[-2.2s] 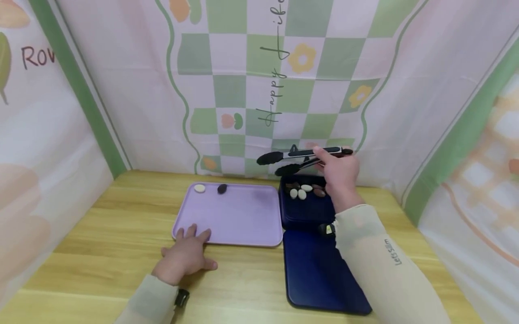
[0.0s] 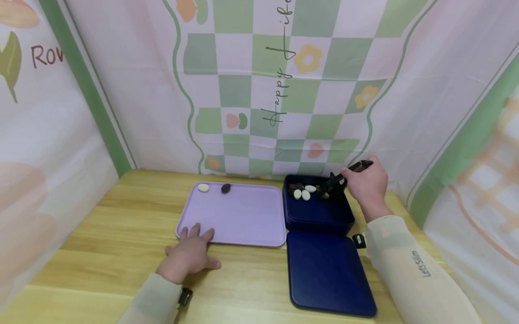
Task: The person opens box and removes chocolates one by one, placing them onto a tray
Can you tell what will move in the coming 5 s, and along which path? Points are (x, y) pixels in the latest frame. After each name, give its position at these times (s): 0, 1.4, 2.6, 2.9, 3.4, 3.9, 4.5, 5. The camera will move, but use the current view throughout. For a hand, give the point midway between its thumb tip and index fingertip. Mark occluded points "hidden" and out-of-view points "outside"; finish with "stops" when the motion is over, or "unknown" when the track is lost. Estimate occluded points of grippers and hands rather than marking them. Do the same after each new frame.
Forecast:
black kitchen tongs: (344, 177) (350, 171) (278, 173) (272, 174) (267, 176) (271, 176) (303, 155) (331, 164)
brown oval chocolate: (324, 194) hidden hidden (255, 187) stops
right hand: (362, 166) (372, 160) (296, 163) (286, 166) (280, 169) (285, 168) (326, 146) (354, 152)

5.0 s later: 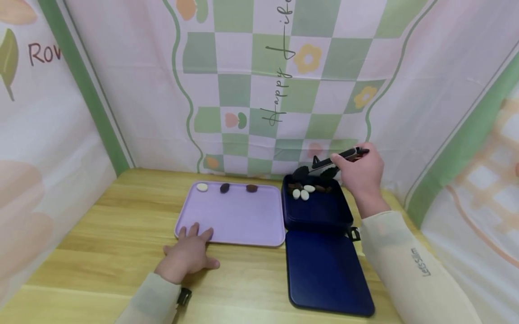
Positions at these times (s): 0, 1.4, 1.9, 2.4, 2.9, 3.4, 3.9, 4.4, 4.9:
black kitchen tongs: (330, 164) (326, 178) (336, 177) (333, 181) (341, 178) (325, 169) (291, 171) (279, 178) (281, 180)
white oval chocolate: (305, 194) (303, 196) (310, 199) (314, 200) (317, 196) (301, 181) (286, 186) (273, 191) (274, 192)
right hand: (353, 152) (342, 167) (351, 168) (348, 172) (357, 168) (341, 159) (304, 164) (288, 176) (290, 177)

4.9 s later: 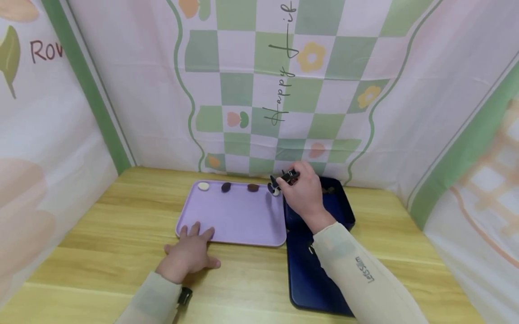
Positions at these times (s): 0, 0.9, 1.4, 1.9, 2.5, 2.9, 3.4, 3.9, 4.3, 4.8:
black kitchen tongs: (283, 180) (312, 171) (334, 184) (332, 186) (335, 183) (332, 174) (318, 176) (325, 178) (325, 178) (326, 165)
white oval chocolate: (297, 193) (297, 193) (297, 193) (297, 193) (297, 193) (297, 193) (297, 195) (305, 202) (305, 199) (290, 177)
right hand: (293, 177) (330, 162) (354, 172) (349, 177) (351, 176) (347, 168) (332, 170) (336, 176) (336, 174) (341, 157)

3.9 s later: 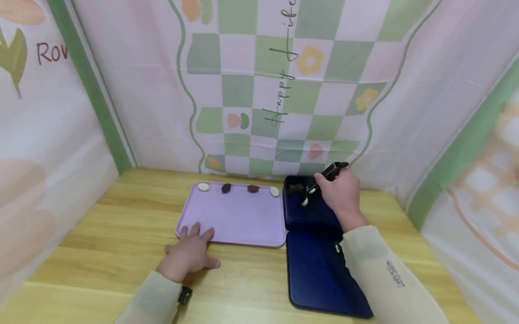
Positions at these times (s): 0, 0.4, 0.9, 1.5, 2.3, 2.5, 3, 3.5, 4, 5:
black kitchen tongs: (324, 178) (324, 178) (325, 165) (259, 174) (227, 188) (226, 189) (225, 188) (255, 178) (326, 166) (309, 172)
white oval chocolate: (305, 202) (305, 198) (290, 176) (247, 187) (199, 199) stops
right hand: (334, 176) (335, 174) (340, 157) (274, 166) (240, 183) (239, 183) (240, 182) (276, 170) (348, 155) (318, 169)

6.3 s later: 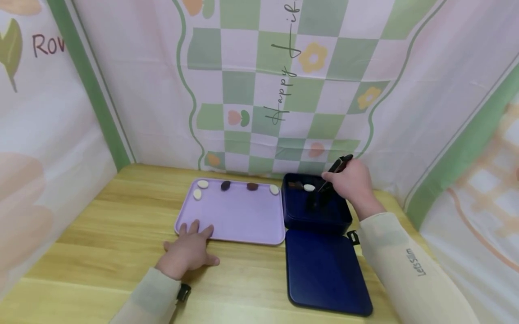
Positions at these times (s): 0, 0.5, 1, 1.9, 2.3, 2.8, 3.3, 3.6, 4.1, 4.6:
black kitchen tongs: (331, 178) (332, 179) (335, 189) (346, 194) (343, 188) (295, 186) (251, 191) (244, 189) stops
dark oval chocolate: (311, 205) (313, 205) (311, 205) (314, 203) (309, 188) (263, 181) (230, 193) (224, 195) stops
right hand: (339, 173) (340, 175) (342, 184) (358, 189) (356, 184) (307, 186) (260, 190) (253, 188) (251, 187) (254, 184)

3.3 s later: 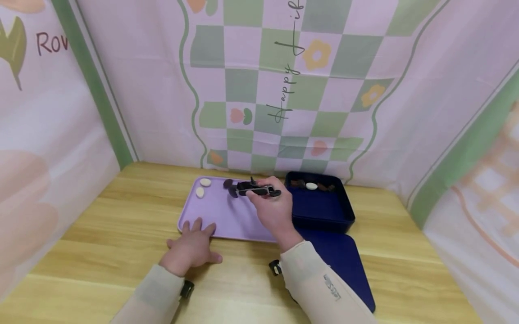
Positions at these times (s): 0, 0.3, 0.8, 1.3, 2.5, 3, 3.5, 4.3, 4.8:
black kitchen tongs: (254, 189) (247, 188) (244, 188) (247, 187) (337, 172) (354, 178) (350, 177) (342, 175) (346, 178)
right hand: (263, 189) (256, 187) (254, 185) (257, 183) (350, 167) (366, 171) (359, 171) (351, 173) (357, 173)

